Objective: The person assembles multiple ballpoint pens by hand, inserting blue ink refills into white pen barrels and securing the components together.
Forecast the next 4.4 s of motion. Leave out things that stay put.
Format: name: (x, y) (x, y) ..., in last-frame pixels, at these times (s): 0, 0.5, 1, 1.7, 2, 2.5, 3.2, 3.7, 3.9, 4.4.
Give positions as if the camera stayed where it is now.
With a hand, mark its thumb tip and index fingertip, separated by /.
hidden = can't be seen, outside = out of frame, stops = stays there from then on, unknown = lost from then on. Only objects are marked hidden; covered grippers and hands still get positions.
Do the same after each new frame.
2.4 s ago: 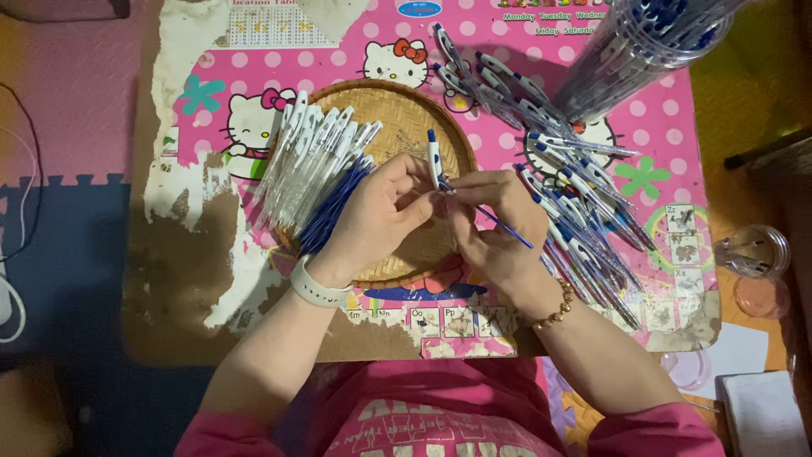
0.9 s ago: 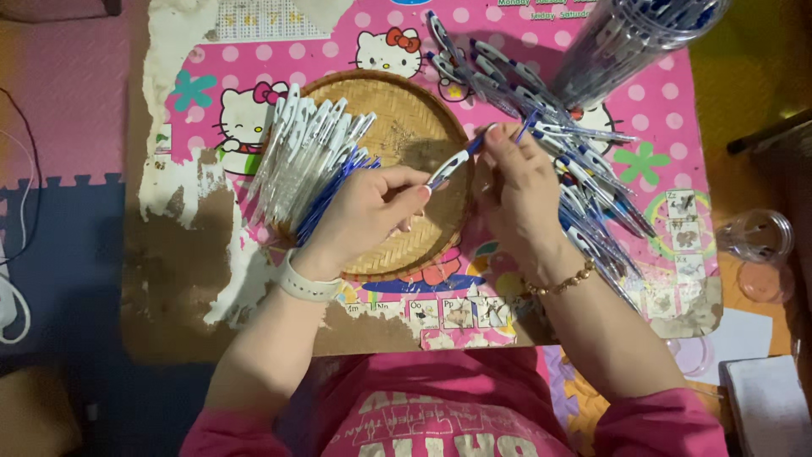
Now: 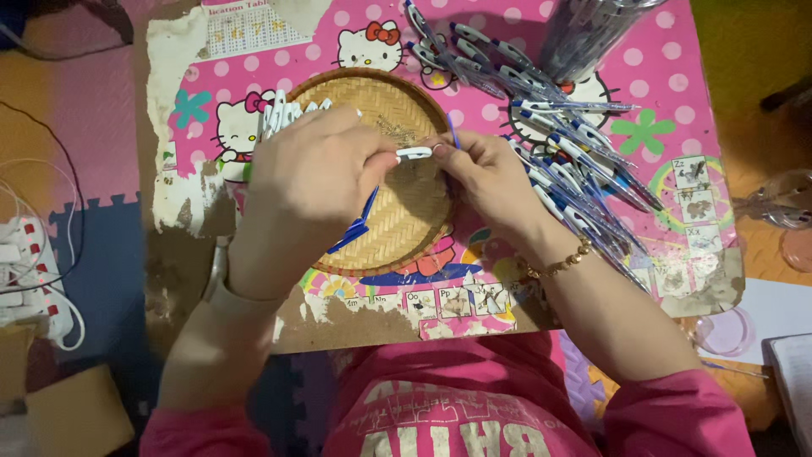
white and clear pen barrel: (401, 156) (319, 158) hidden hidden hidden hidden hidden hidden hidden hidden
white and clear pen barrel: hidden hidden hidden hidden hidden hidden (515, 210) (527, 217) (531, 216) (435, 177)
thin blue ink refill: (453, 133) (474, 118) (491, 110) (509, 101) (496, 119) (450, 155) (557, 79) (492, 152) (495, 147) (494, 158)
thin blue ink refill: hidden (409, 145) (425, 134) (441, 125) (430, 149) (396, 191) hidden hidden hidden hidden
blue pen plunger: hidden hidden hidden hidden (454, 170) (413, 181) hidden hidden hidden hidden
left hand: (396, 155)/(386, 164) (290, 152)/(311, 155) (260, 177)/(264, 155) (370, 157)/(375, 142) (416, 157)/(424, 145) (393, 199)/(404, 190) (311, 206)/(300, 184) (415, 182)/(418, 162) (458, 182)/(463, 165) (451, 190)/(438, 183)
right hand: (434, 146)/(416, 151) (450, 131)/(456, 148) (469, 136)/(465, 136) (496, 126)/(498, 122) (451, 138)/(446, 129) (405, 191)/(416, 170) (531, 95)/(532, 101) (492, 188)/(513, 180) (491, 180)/(520, 173) (476, 119)/(455, 148)

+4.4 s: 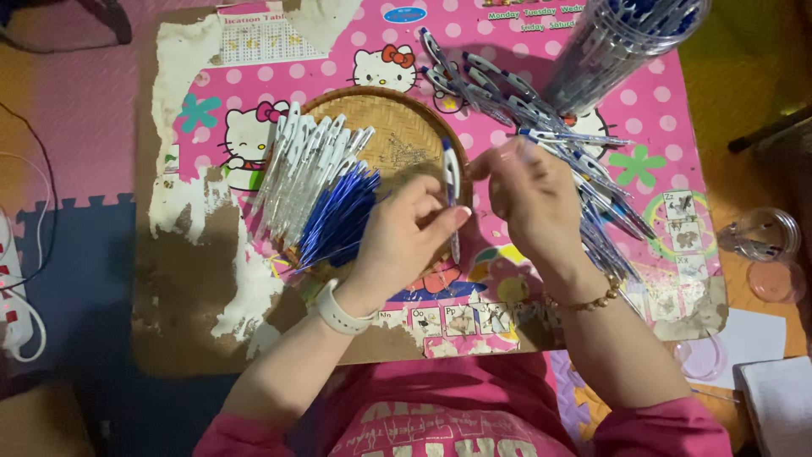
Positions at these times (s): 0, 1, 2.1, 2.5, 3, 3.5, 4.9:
white and clear pen barrel: (453, 197) (436, 185) (436, 184) (447, 198) (411, 226) (429, 196) hidden
thin blue ink refill: (504, 182) (509, 213) (504, 224) (509, 150) (532, 128) (476, 156) (498, 143)
blue pen plunger: (447, 145) (418, 138) (421, 135) (468, 153) (484, 151) (459, 158) (480, 141)
left hand: (466, 211)/(452, 203) (452, 190)/(461, 166) (454, 195)/(456, 174) (452, 215)/(453, 194) (404, 239)/(420, 208) (421, 204)/(424, 197) (304, 187)/(301, 167)
right hand: (498, 146)/(473, 170) (445, 194)/(451, 188) (449, 195)/(445, 189) (466, 156)/(463, 163) (508, 126)/(491, 133) (453, 164)/(430, 180) (461, 155)/(460, 151)

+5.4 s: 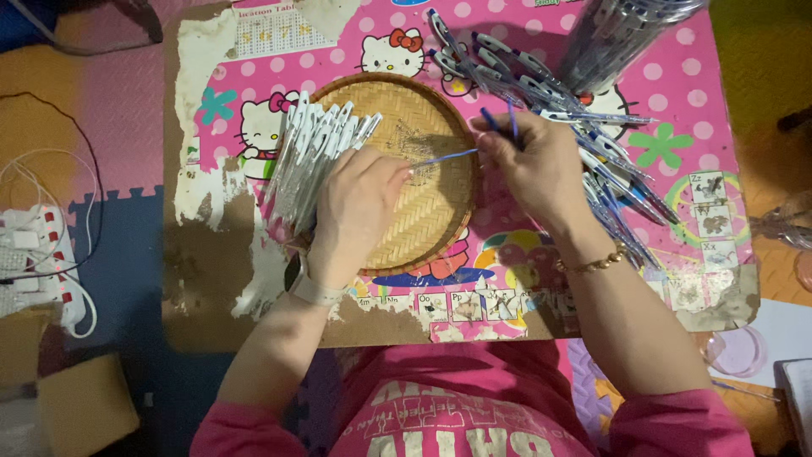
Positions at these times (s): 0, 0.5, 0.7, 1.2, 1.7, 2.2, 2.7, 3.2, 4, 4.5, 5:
white and clear pen barrel: hidden hidden hidden hidden hidden (555, 236) (560, 234) (451, 188) (430, 170) stops
thin blue ink refill: (513, 122) (514, 130) (501, 147) (499, 149) hidden hidden hidden (510, 133) (499, 179) (492, 180) (492, 187)
thin blue ink refill: (445, 157) (462, 167) (442, 178) (395, 203) hidden hidden hidden hidden hidden hidden hidden
blue pen plunger: (490, 121) (477, 129) (448, 158) (420, 194) (413, 206) (387, 202) (387, 202) hidden hidden hidden hidden
blue pen plunger: hidden hidden hidden hidden hidden hidden hidden (459, 135) (414, 118) stops
left hand: (407, 169)/(407, 169) (457, 173)/(469, 138) (452, 187)/(466, 166) (413, 198)/(407, 190) (407, 223)/(393, 210) (327, 198)/(316, 197) (388, 177)/(383, 165) (467, 200)/(472, 202) (445, 191)/(444, 164) (445, 193)/(442, 165) (446, 194)/(439, 173)
right hand: (478, 138)/(474, 127) (462, 158)/(479, 134) (455, 191)/(467, 188) (458, 165)/(466, 166) (528, 191)/(551, 197) (514, 198)/(540, 189) (522, 186)/(545, 181) (463, 147)/(463, 147) (445, 174)/(459, 164) (446, 171)/(455, 163) (449, 171)/(458, 169)

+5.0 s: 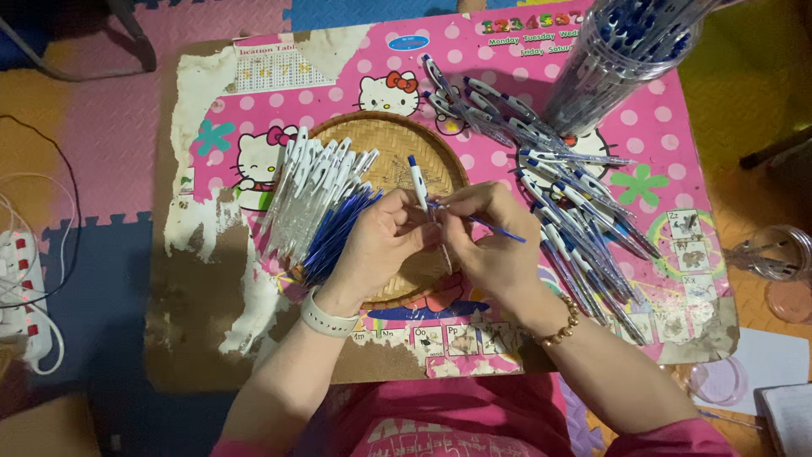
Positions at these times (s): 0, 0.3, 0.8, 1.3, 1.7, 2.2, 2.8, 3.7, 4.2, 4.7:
white and clear pen barrel: (428, 208) (424, 204) (440, 214) (440, 220) (426, 207) (420, 203) (312, 217) hidden hidden hidden
thin blue ink refill: (487, 225) (479, 238) (502, 168) (547, 149) (490, 164) (480, 172) (506, 166) (481, 186) (463, 208) (421, 253)
thin blue ink refill: hidden hidden hidden hidden hidden hidden (434, 191) (419, 211) hidden hidden
blue pen plunger: (411, 161) (408, 161) (460, 168) (496, 170) (469, 169) (459, 178) (482, 164) (460, 184) (440, 196) (405, 246)
left hand: (442, 229)/(435, 208) (442, 228)/(428, 211) (442, 235)/(437, 207) (430, 239)/(439, 221) (413, 227)/(418, 207) (429, 209)/(429, 205) (299, 220)/(310, 207) (333, 208)/(332, 193) (335, 229)/(330, 222) (387, 254)/(394, 245)
right hand: (446, 208)/(455, 207) (440, 218)/(446, 220) (482, 169)/(464, 200) (527, 138)/(503, 147) (459, 172)/(463, 188) (451, 184)/(439, 197) (468, 175)/(465, 171) (449, 195)/(444, 179) (438, 204)/(424, 187) (410, 258)/(406, 230)

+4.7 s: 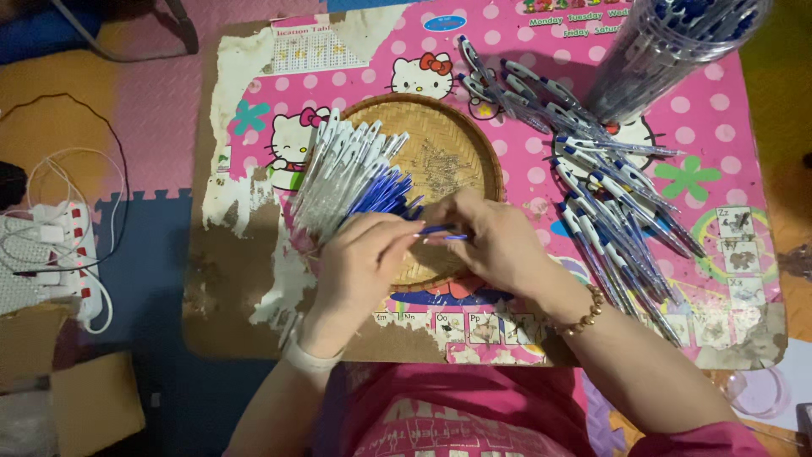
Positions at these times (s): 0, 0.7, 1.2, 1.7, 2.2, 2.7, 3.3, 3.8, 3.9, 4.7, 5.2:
white and clear pen barrel: hidden hidden (595, 159) (469, 188) (471, 194) (459, 194) (452, 201) (452, 197) (451, 194) (460, 193) (458, 199)
thin blue ink refill: (450, 237) (595, 143) (562, 165) (520, 193) (547, 172) (535, 235) (523, 252) (510, 261) (507, 258) (520, 250) (515, 249)
left hand: (416, 236)/(423, 228) (366, 215)/(366, 207) (483, 226)/(486, 203) (465, 206)/(467, 192) (474, 216)/(480, 195) (465, 217)/(466, 187) (461, 216)/(465, 193) (465, 216)/(466, 195) (462, 216)/(465, 193) (468, 219)/(452, 207) (473, 223)/(455, 205)
right hand: (438, 242)/(436, 214) (577, 167)/(590, 167) (551, 172)/(560, 163) (585, 128)/(492, 153) (500, 176)/(491, 161) (476, 211)/(481, 212) (471, 225)/(467, 220) (467, 219)/(466, 224) stops

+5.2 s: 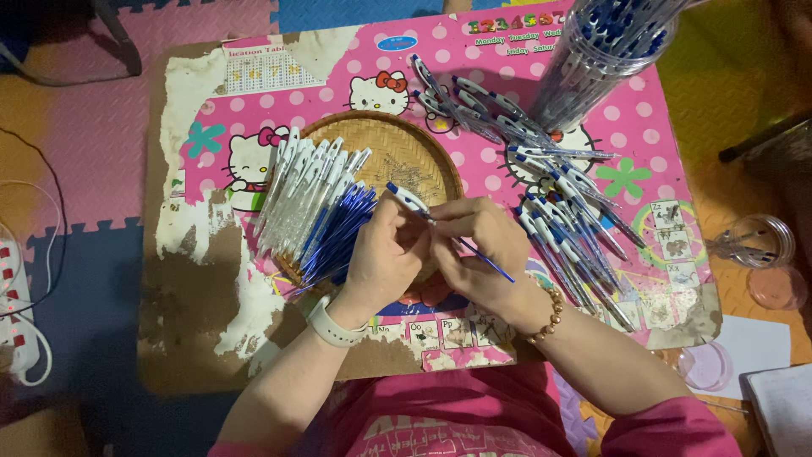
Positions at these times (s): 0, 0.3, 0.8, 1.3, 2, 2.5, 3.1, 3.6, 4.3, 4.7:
thin blue ink refill: (480, 254) (475, 254) (482, 246) (475, 255) (483, 239) (474, 256) (481, 243) (502, 214) (489, 263) (483, 264)
left hand: (438, 232)/(420, 216) (435, 230)/(421, 213) (433, 230)/(420, 205) (431, 228)/(418, 205) (431, 227)/(423, 201) (427, 226)/(418, 209) (430, 230)/(416, 209) (438, 226)/(435, 216) (439, 230)/(441, 208) (433, 228)/(435, 209)
right hand: (430, 226)/(431, 232) (428, 226)/(433, 235) (435, 223)/(435, 228) (429, 227)/(428, 234) (434, 220)/(434, 219) (432, 228)/(433, 238) (433, 224)/(435, 228) (454, 204)/(472, 203) (433, 235)/(438, 243) (436, 231)/(437, 242)

